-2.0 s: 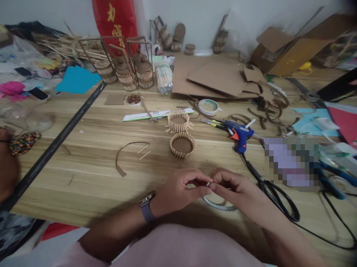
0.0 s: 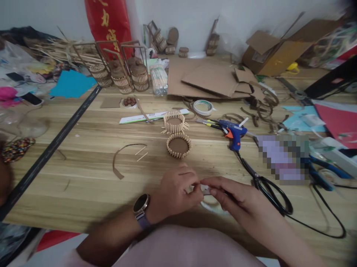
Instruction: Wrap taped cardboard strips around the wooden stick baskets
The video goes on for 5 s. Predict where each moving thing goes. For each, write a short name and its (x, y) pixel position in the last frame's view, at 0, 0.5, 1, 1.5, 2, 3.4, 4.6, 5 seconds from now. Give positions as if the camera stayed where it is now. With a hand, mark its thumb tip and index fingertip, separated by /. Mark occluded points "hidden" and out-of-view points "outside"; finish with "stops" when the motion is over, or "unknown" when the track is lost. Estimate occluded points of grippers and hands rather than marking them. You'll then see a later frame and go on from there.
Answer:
thin white tape roll: (215, 200) (212, 179) (234, 162) (221, 159) stops
short taped cardboard piece: (201, 187) (193, 175) (194, 166) (199, 175) (197, 177) (198, 178) (197, 176) (195, 175)
left hand: (195, 183)/(197, 193) (190, 174)/(192, 182) (190, 162)/(193, 168) (201, 174)/(195, 182) (194, 179)/(196, 185) (192, 179)/(193, 186) (197, 177)/(193, 178) (193, 175)/(191, 177)
right hand: (214, 189)/(200, 182) (210, 186)/(206, 180) (224, 184)/(217, 184) (206, 171)/(201, 171) (202, 177)/(200, 182) (205, 177)/(197, 177) (199, 174)/(203, 186) (201, 175)/(200, 176)

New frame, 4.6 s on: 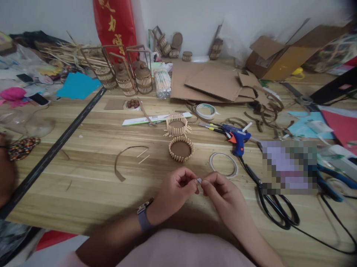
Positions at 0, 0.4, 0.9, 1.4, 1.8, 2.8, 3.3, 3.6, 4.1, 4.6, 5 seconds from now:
short taped cardboard piece: (199, 181) (197, 180) (196, 179) (199, 183) (199, 183) (199, 183) (199, 184) (200, 184) (194, 175) stops
small white tape backing scrap: hidden hidden hidden hidden hidden hidden hidden hidden (252, 172) (244, 168) (244, 168)
left hand: (199, 182)/(195, 183) (195, 180)/(193, 182) (194, 181)/(194, 184) (195, 185)/(197, 188) (194, 185)/(196, 189) (193, 186)/(195, 191) (195, 187)/(196, 191) (196, 187)/(195, 189) (191, 174)/(187, 175) (191, 175)/(188, 178) (192, 174)/(189, 179)
right hand: (202, 179)/(205, 191) (204, 180)/(203, 182) (199, 180)/(196, 182) (203, 183)/(199, 185) (203, 183)/(199, 185) (203, 184)/(198, 186) (203, 183)/(200, 189) (204, 181)/(203, 190) (257, 172)/(258, 175) (218, 182)/(214, 179) (203, 178)/(199, 179)

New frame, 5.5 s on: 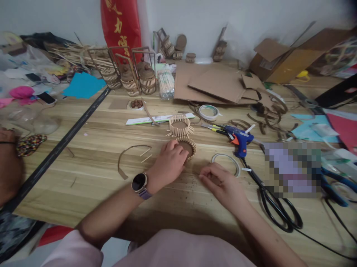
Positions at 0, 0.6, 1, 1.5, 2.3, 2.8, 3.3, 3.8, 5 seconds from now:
round wooden stick basket: (184, 149) (183, 150) (187, 155) (188, 156) (189, 157) (188, 157) (188, 158) (188, 158) (199, 164)
left hand: (183, 164)/(185, 158) (186, 162)/(183, 164) (191, 167)/(186, 168) (193, 167)/(188, 168) (193, 175)/(189, 168) (194, 173)/(189, 169) (193, 174)/(190, 169) (196, 171)/(190, 170) (199, 177)/(202, 165)
right hand: (202, 174)/(202, 179) (201, 175)/(201, 179) (202, 173)/(204, 179) (201, 170)/(203, 176) (201, 168)/(203, 174) (201, 167)/(204, 175) (201, 167)/(202, 174) (200, 168)/(203, 173) (204, 178)/(201, 152)

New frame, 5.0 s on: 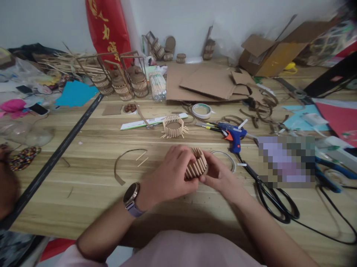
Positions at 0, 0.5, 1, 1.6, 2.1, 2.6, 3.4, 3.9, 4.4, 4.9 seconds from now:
round wooden stick basket: (194, 164) (189, 161) (188, 160) (184, 160) (183, 160) (184, 161) (182, 160) (182, 159) (180, 159) (178, 158)
left hand: (194, 177)/(196, 164) (201, 172)/(173, 148) (193, 167)/(180, 151) (196, 169)/(172, 151) (197, 170)/(171, 152) (197, 173)/(171, 152) (195, 171)/(169, 151) (189, 166)/(171, 153) (190, 168)/(167, 151) (189, 169)/(163, 147)
right hand: (198, 177)/(195, 151) (200, 168)/(195, 153) (201, 167)/(201, 151) (200, 171)/(196, 173) (200, 170)/(197, 172) (204, 169)/(202, 173) (199, 172)/(196, 174) (210, 172)/(206, 178) (199, 167)/(200, 183) (214, 157)/(224, 177)

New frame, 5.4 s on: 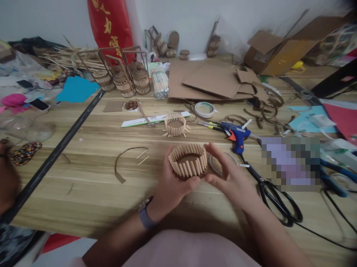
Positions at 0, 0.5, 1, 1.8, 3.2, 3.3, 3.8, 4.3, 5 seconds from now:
round wooden stick basket: (187, 161) (190, 163) (191, 163) (170, 157) (166, 137) stops
left hand: (199, 177)/(174, 145) (199, 182)/(168, 143) (202, 183)/(171, 143) (172, 171)/(164, 150) (165, 152)/(160, 139) (168, 154)/(166, 143) (168, 158)/(172, 152) (168, 159)/(174, 156) (170, 162)/(176, 159)
right hand: (203, 174)/(208, 144) (200, 178)/(203, 147) (202, 178)/(205, 145) (191, 135)/(185, 125) (216, 151)/(209, 145) (235, 127)/(231, 128) (241, 115)/(243, 112) (253, 105)/(256, 102) (235, 116)/(237, 111)

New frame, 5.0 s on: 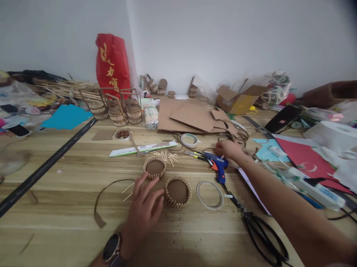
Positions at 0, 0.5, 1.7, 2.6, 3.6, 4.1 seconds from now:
long brown cardboard strip: hidden (223, 140) (191, 231) (185, 232) (185, 224) (183, 224)
left hand: (158, 195)/(164, 192) (161, 197)/(167, 195) (162, 231)/(169, 232) (168, 236)/(168, 243) (186, 224)/(187, 211) (184, 229)/(179, 197)
right hand: (215, 146)/(216, 142) (222, 138)/(224, 135) (213, 231)/(216, 240) (199, 230)/(202, 237) (258, 224)/(260, 221) (257, 232)/(257, 219)

